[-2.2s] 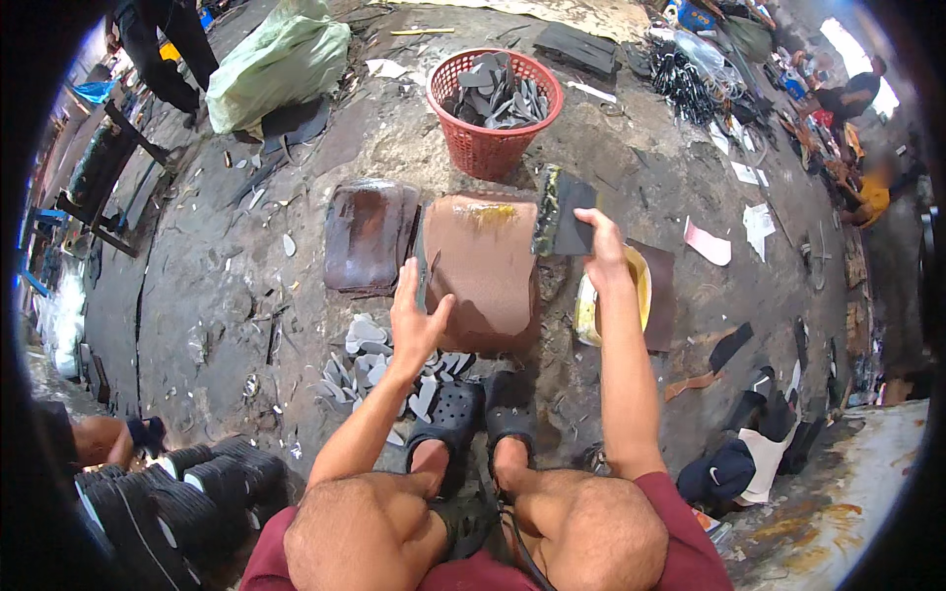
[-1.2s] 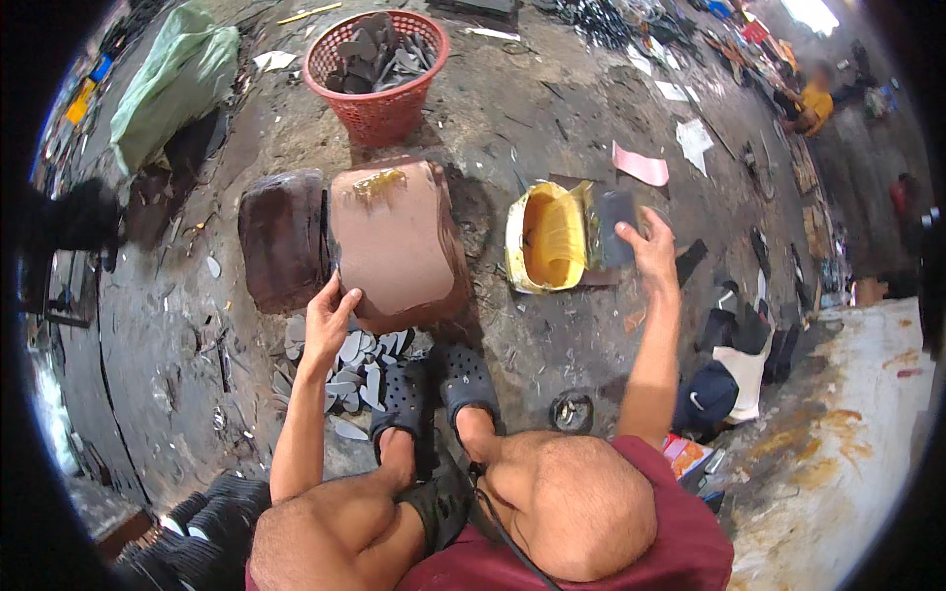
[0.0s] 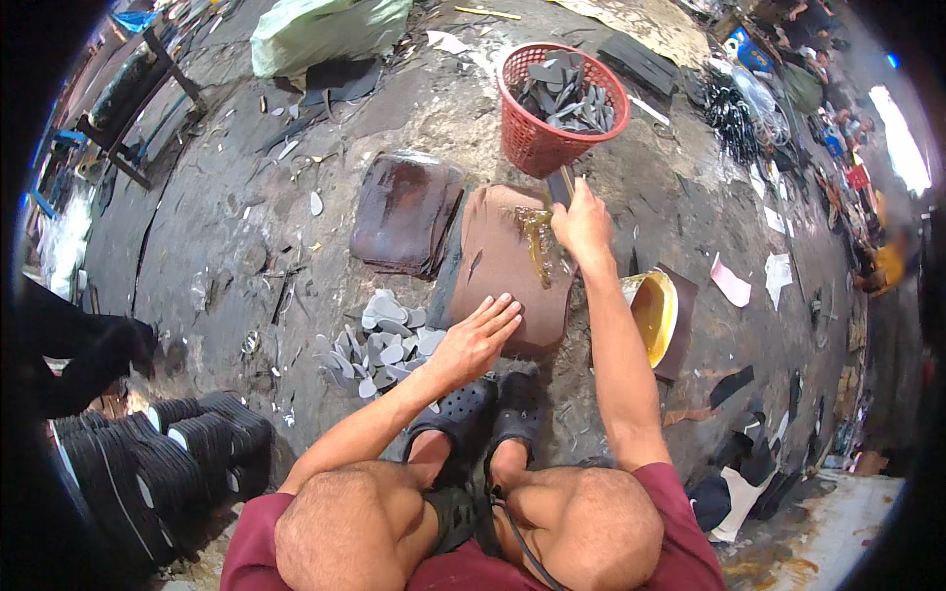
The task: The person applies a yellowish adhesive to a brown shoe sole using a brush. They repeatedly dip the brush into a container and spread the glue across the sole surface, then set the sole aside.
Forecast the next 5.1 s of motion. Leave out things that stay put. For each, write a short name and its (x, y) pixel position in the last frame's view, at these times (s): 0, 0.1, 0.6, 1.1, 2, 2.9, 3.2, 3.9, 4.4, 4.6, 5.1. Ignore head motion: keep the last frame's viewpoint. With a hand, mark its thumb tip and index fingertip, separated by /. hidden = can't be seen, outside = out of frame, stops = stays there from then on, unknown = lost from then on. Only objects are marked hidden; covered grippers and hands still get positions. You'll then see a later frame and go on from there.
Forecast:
dark flat glue spreader: (560, 189) (532, 172) (511, 183) (474, 332) (499, 227) (563, 221) (550, 322) (522, 206) (522, 334) (522, 349) (641, 310)
brown sole sheet: (513, 266) (513, 266) (513, 266) (513, 266) (513, 266) (513, 266) (513, 266) (513, 266) (520, 257) (523, 262) (408, 189)
left hand: (497, 344)/(517, 319) (495, 345)/(517, 318) (500, 334)/(525, 304) (519, 425)/(543, 408) (515, 353)/(529, 333) (506, 338)/(523, 313) (442, 290)/(443, 265) (449, 302)/(451, 275) (465, 306)/(461, 276) (484, 311)/(467, 276) (376, 219)/(358, 201)
right hand: (557, 209)/(573, 189) (535, 193)/(542, 170) (523, 197)/(513, 173) (474, 348)/(461, 329) (519, 217)/(492, 221) (572, 237)/(578, 211) (565, 342)/(561, 323) (541, 224)/(528, 204) (534, 356)/(509, 334) (545, 371)/(522, 347) (640, 334)/(648, 307)

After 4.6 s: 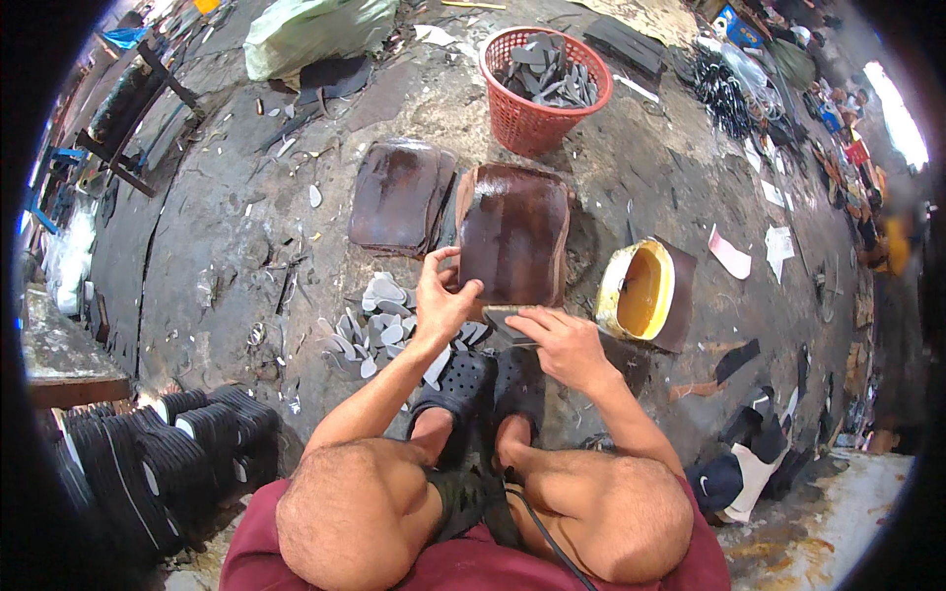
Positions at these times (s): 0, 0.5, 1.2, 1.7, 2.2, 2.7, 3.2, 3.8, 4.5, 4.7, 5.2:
dark flat glue spreader: (516, 321) (630, 272) (508, 217) (499, 147) (517, 167) (462, 309) (529, 169) (566, 255) (548, 296) (537, 303) (516, 212)
brown sole sheet: (513, 235) (400, 175) (399, 193) stops
left hand: (477, 285)/(459, 252) (371, 205)/(353, 190) (485, 316)/(503, 285) (481, 326)/(504, 295) (487, 321)/(514, 282) (529, 396)/(548, 377) (505, 335)/(526, 307) (488, 324)/(519, 300) (453, 294)/(457, 269) (442, 298)/(438, 269) (447, 297)/(442, 269)
right hand: (541, 342)/(516, 318) (631, 296)/(637, 268) (504, 236)/(495, 211) (510, 160)/(510, 148) (525, 176)/(517, 157) (468, 331)/(451, 308) (556, 175)/(529, 162) (581, 268)/(567, 242) (566, 317)/(555, 294) (555, 321)/(546, 295) (531, 224)/(522, 207)

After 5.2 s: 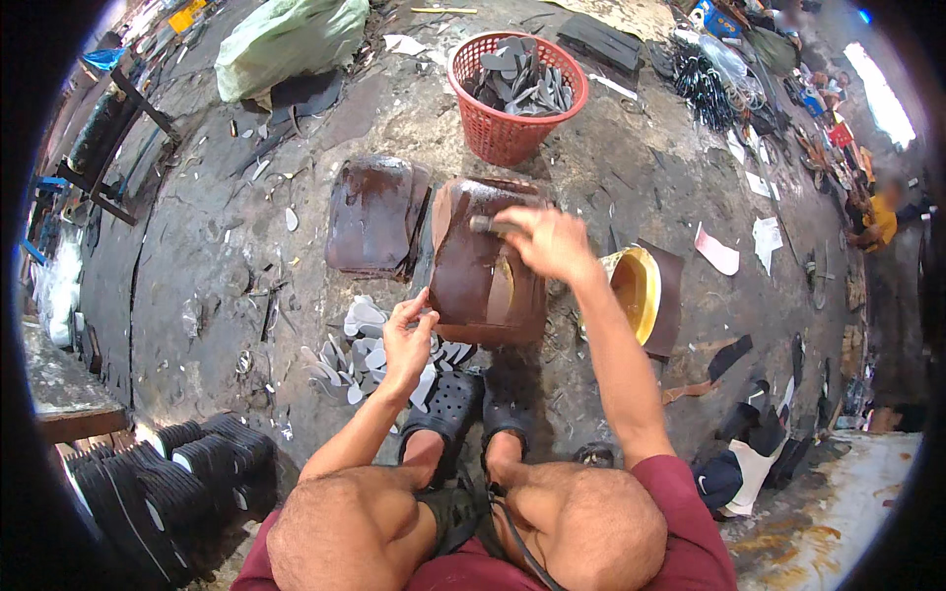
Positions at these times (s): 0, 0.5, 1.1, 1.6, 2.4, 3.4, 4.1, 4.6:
dark flat glue spreader: (498, 226) (499, 350) (609, 283) (503, 182) (412, 292) (541, 191) (561, 243) (544, 220)
brown sole sheet: (488, 256) (496, 255) (371, 206) (378, 214) stops
left hand: (433, 316)/(426, 288) (446, 309)/(437, 289) (348, 237)/(329, 227) (485, 334)/(500, 303) (468, 351)/(486, 324) (487, 347)/(507, 312) (491, 341)/(510, 318) (478, 337)/(501, 306)
right hand: (514, 238)/(504, 221) (519, 365)/(493, 343) (606, 302)/(617, 278) (521, 208)/(513, 182) (437, 284)/(410, 280) (555, 205)/(546, 180) (576, 255)/(565, 228) (554, 234)/(559, 207)

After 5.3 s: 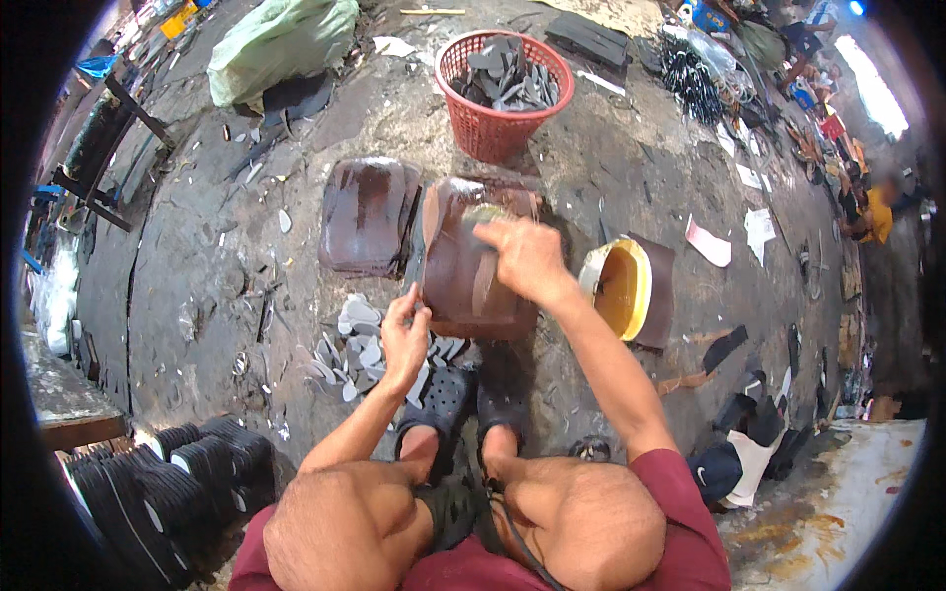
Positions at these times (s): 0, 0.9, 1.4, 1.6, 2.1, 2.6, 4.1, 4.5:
dark flat glue spreader: (489, 226) (468, 337) (610, 279) (611, 281) (676, 284) (673, 285) (396, 339) (458, 231)
brown sole sheet: (477, 254) (477, 254) (485, 254) (473, 241) (370, 212) stops
left hand: (422, 314)/(416, 285) (418, 313)/(415, 287) (454, 309)/(432, 286) (418, 262)/(398, 242) (335, 256)/(316, 247) (443, 287)/(421, 254) (479, 346)/(492, 313) (479, 335)/(502, 301)
right hand: (504, 250)/(483, 230) (489, 361)/(477, 331) (610, 281)/(622, 263) (616, 283)/(627, 267) (675, 286)/(696, 277) (679, 292)/(684, 276) (426, 318)/(391, 321) (477, 238)/(459, 220)

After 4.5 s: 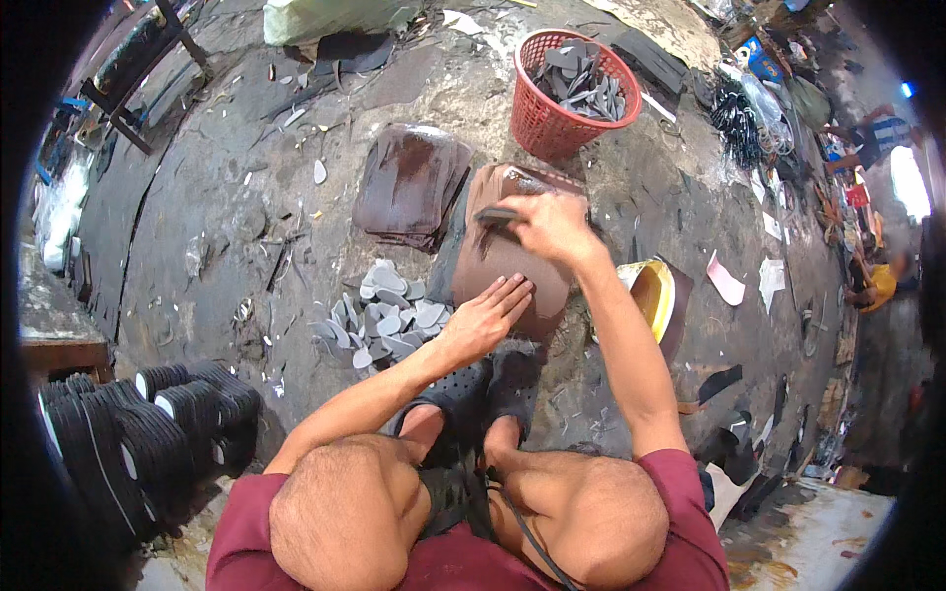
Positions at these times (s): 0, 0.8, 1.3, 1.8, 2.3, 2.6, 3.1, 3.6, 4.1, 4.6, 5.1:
dark flat glue spreader: (500, 217) (537, 187) (582, 214) (541, 248) (515, 272) (520, 311) (577, 269) (564, 166) (570, 188) (441, 272) (472, 246)
brown sole sheet: (516, 248) (516, 248) (516, 248) (516, 248) (516, 248) (523, 232) (385, 182) (410, 182) stops
left hand: (500, 324)/(530, 295) (508, 333)/(536, 303) (508, 329)/(535, 305) (508, 316)/(527, 292) (455, 272)/(450, 243) (473, 273)/(461, 249) (352, 220)/(340, 201) (491, 318)/(515, 289) (492, 322)/(515, 292) (484, 326)/(513, 294) (508, 348)/(533, 315)
right hand: (518, 227)/(502, 207) (567, 200)/(540, 182) (608, 229)/(588, 206) (552, 258)/(532, 237) (538, 292)/(518, 270) (530, 332)/(510, 307) (581, 292)/(585, 259) (571, 182)/(575, 162) (571, 203)/(582, 187) (474, 266)/(443, 262) (495, 259)/(482, 243)

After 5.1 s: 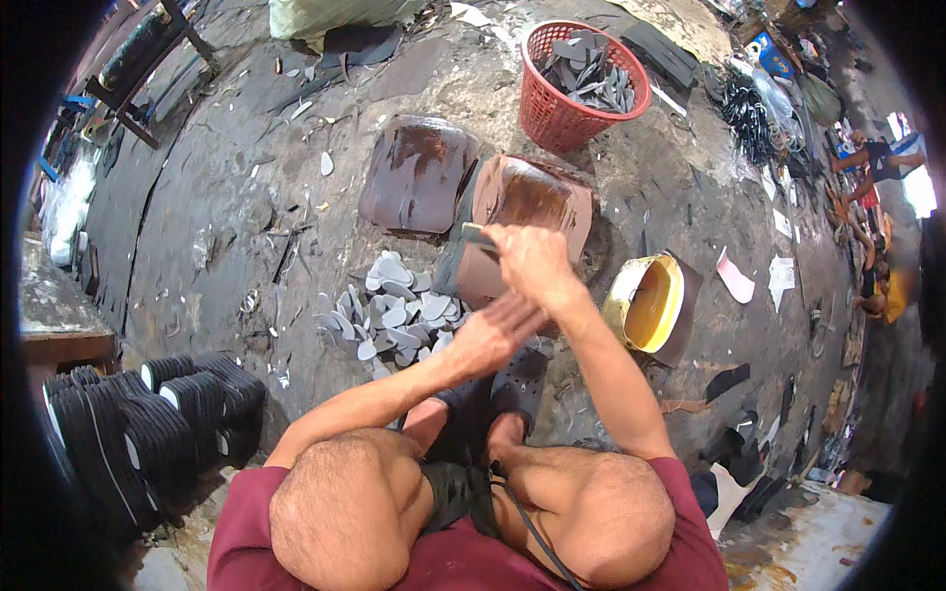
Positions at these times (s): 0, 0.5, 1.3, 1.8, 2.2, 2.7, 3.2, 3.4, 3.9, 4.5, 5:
dark flat glue spreader: (483, 238) (490, 295) (597, 209) (591, 251) (560, 291) (524, 241) (526, 267) (527, 301) (604, 285) (649, 283) (660, 262)
brown sole sheet: (525, 229) (525, 229) (525, 229) (525, 229) (525, 229) (525, 229) (525, 229) (525, 229) (533, 236) (428, 161) (436, 170)
left hand: (517, 341)/(543, 309) (518, 379)/(540, 364) (511, 319)/(542, 295) (499, 315)/(531, 289) (484, 302)/(508, 274) (500, 322)/(524, 288) (469, 305)/(468, 272) (472, 307)/(470, 274) (479, 289)/(469, 270) (399, 184)/(378, 175) (404, 202)/(381, 170)
right hand: (505, 251)/(493, 236) (500, 317)/(489, 275) (616, 232)/(602, 207) (599, 269)/(604, 241) (568, 312)/(568, 290) (543, 245)/(524, 220) (548, 286)/(527, 262) (540, 321)/(516, 298) (602, 313)/(612, 281) (641, 297)/(654, 273) (649, 278)/(663, 254)

